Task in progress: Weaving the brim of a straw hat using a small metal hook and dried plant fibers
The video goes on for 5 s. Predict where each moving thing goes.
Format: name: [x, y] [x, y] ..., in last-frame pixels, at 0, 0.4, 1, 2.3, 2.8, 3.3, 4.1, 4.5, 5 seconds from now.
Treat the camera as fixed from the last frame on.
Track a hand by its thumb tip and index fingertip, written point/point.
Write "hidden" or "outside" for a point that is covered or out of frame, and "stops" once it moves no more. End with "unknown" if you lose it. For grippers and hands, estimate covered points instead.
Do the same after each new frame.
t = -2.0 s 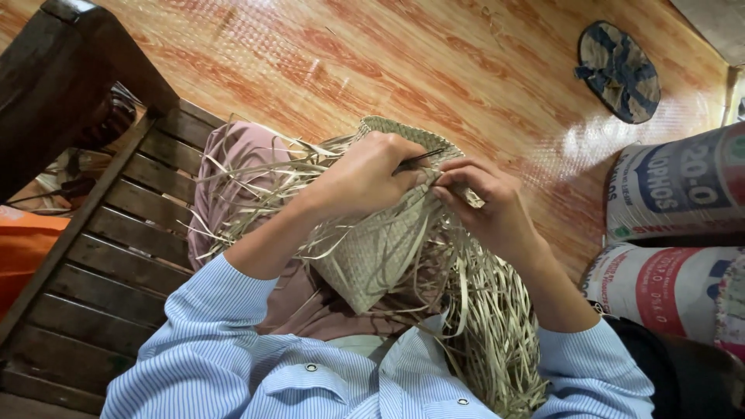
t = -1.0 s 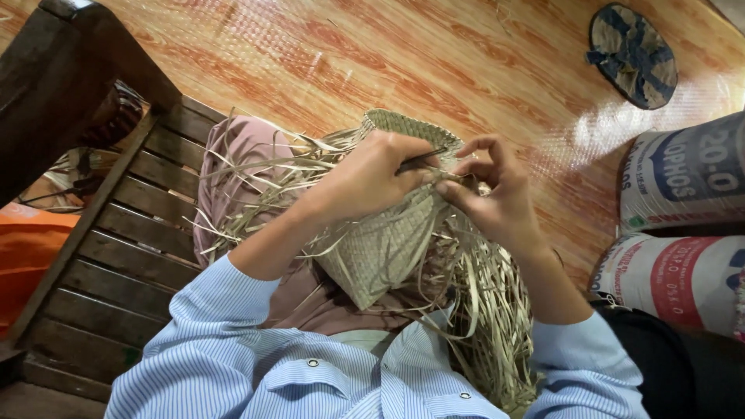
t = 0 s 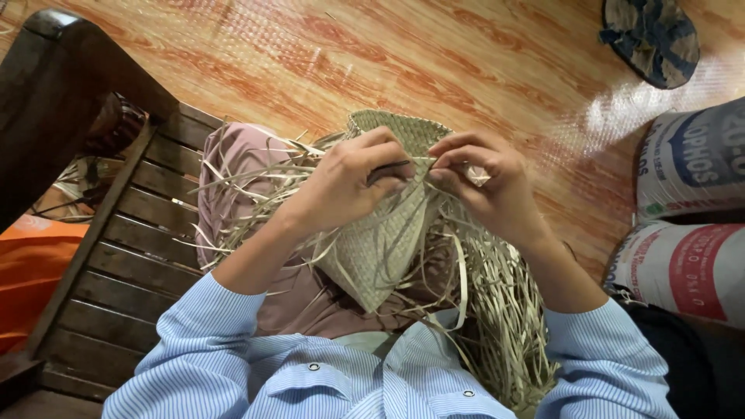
partly woven straw hat: [384, 212] [384, 210] [383, 208] [375, 185] [367, 188] [369, 186] [406, 184] [397, 190] [404, 178]
small metal hook with dark handle: [387, 170] [337, 172] [349, 151] [321, 256] hidden hidden [390, 188] [351, 186] [354, 187]
left hand: [404, 186]/[406, 177] [399, 182]/[411, 181] [400, 170]/[407, 174] [346, 266]/[352, 269] [281, 205]/[290, 212] [329, 208]/[345, 218] [404, 221]/[402, 206] [383, 195]/[378, 196] [394, 168]/[385, 150]
right hand: [425, 174]/[434, 171] [420, 172]/[426, 139] [428, 153]/[430, 132] [424, 173]/[424, 115] [427, 146]/[437, 116] [408, 158]/[416, 144] [413, 199]/[421, 194] [445, 188]/[462, 155] [427, 174]/[443, 147]

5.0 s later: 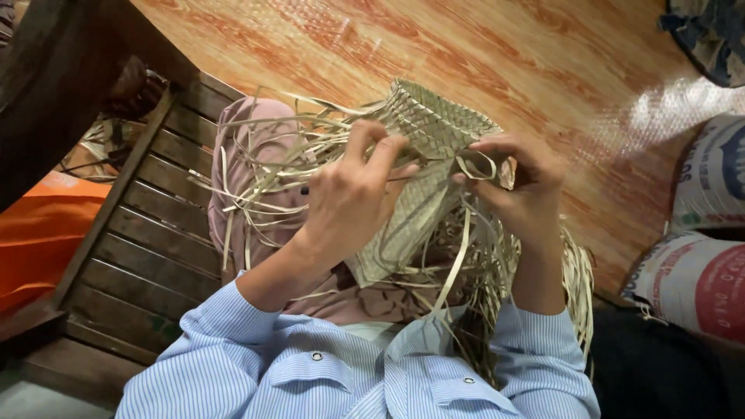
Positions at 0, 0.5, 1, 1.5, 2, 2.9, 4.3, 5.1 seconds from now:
partly woven straw hat: [421, 177] [414, 172] [405, 176] [406, 175] [400, 176] [410, 176] [411, 182] [422, 181]
small metal hook with dark handle: [367, 183] [362, 184] [378, 171] [356, 192] [301, 230] [302, 235] [292, 234] hidden
left hand: [411, 166]/[403, 146] [408, 171]/[414, 165] [413, 173]/[400, 152] [389, 174]/[393, 186] [340, 211]/[342, 210] [336, 217]/[340, 214] [327, 220]/[334, 219] [372, 211]/[363, 188]
right hand: [446, 175]/[467, 148] [440, 164]/[465, 137] [434, 162]/[453, 145] [427, 165]/[446, 143] [434, 158]/[451, 142] [446, 167]/[453, 154] [452, 164]/[471, 130] [491, 149]/[493, 160]

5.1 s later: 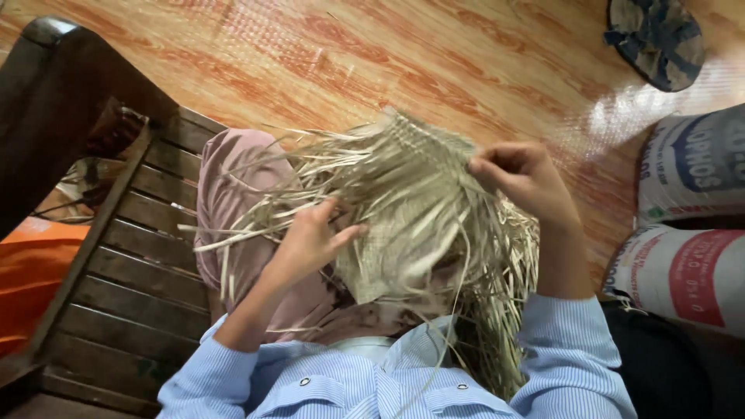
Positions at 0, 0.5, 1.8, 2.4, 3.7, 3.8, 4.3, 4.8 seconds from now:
partly woven straw hat: [405, 200] [378, 203] [380, 200] [383, 198] [411, 200] [412, 201] [426, 204] [419, 207]
small metal hook with dark handle: hidden hidden [343, 205] [362, 199] [421, 187] [413, 186] [435, 210] [416, 198]
left hand: [360, 233]/[349, 211] [323, 222]/[346, 181] [373, 201]/[384, 195] [384, 190]/[400, 181] [420, 194]/[434, 177] [415, 194]/[445, 183] [439, 211]/[459, 213] [409, 206]/[431, 204]
right hand: [466, 166]/[469, 176] [425, 180]/[421, 181] [417, 183]/[416, 186] [416, 200]/[424, 172] [455, 211]/[462, 202] [445, 207]/[456, 206] [476, 276]/[472, 286] [506, 265]/[509, 231]

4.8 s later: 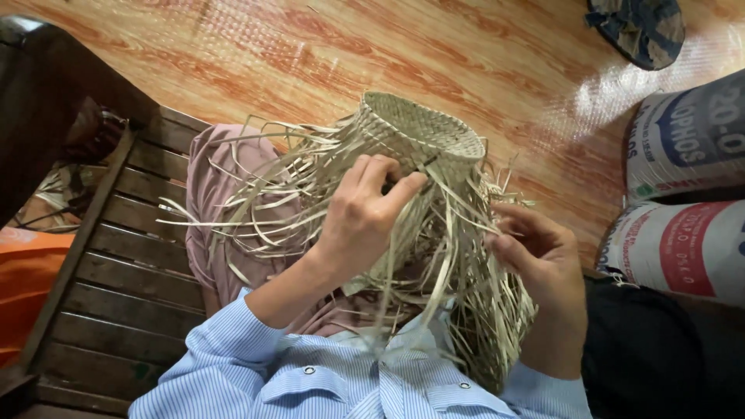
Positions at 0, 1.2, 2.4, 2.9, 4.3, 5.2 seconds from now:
partly woven straw hat: [405, 186] [401, 185] [411, 183] [409, 183] [407, 186] [433, 189]
small metal hook with dark handle: [402, 177] [407, 179] [407, 171] [392, 174] [408, 172] [441, 186]
single dried fiber strip: [480, 223] [448, 221] [609, 176] [515, 212] [583, 271] [526, 203]
left hand: [395, 186]/[417, 182] [397, 188]/[436, 180] [384, 183]/[430, 180] [381, 188]/[422, 168] [379, 191]/[416, 174] [423, 191]/[432, 189]
right hand: [496, 241]/[497, 207] [449, 197]/[443, 216] [652, 283]/[661, 233] [498, 265]/[501, 249] [622, 298]/[620, 298] [523, 208]/[523, 204]

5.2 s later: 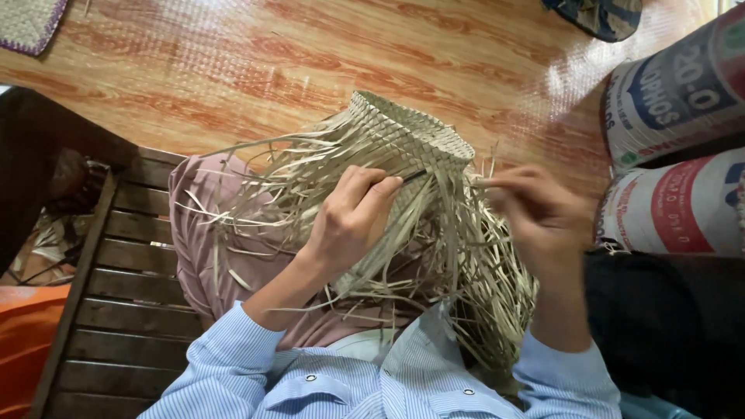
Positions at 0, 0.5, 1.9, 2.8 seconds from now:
partly woven straw hat: [396, 184] [379, 169] [361, 167] [371, 170]
small metal hook with dark handle: [403, 180] [386, 160] [375, 158] [398, 164]
single dried fiber strip: [487, 184] [439, 166] [437, 149] [470, 166]
left hand: [387, 187]/[395, 184] [375, 161]/[395, 153] [370, 158]/[392, 152] [403, 163]/[419, 152]
right hand: [486, 189]/[484, 185] [442, 158]/[445, 156] [431, 145]/[438, 144] [447, 153]/[453, 157]

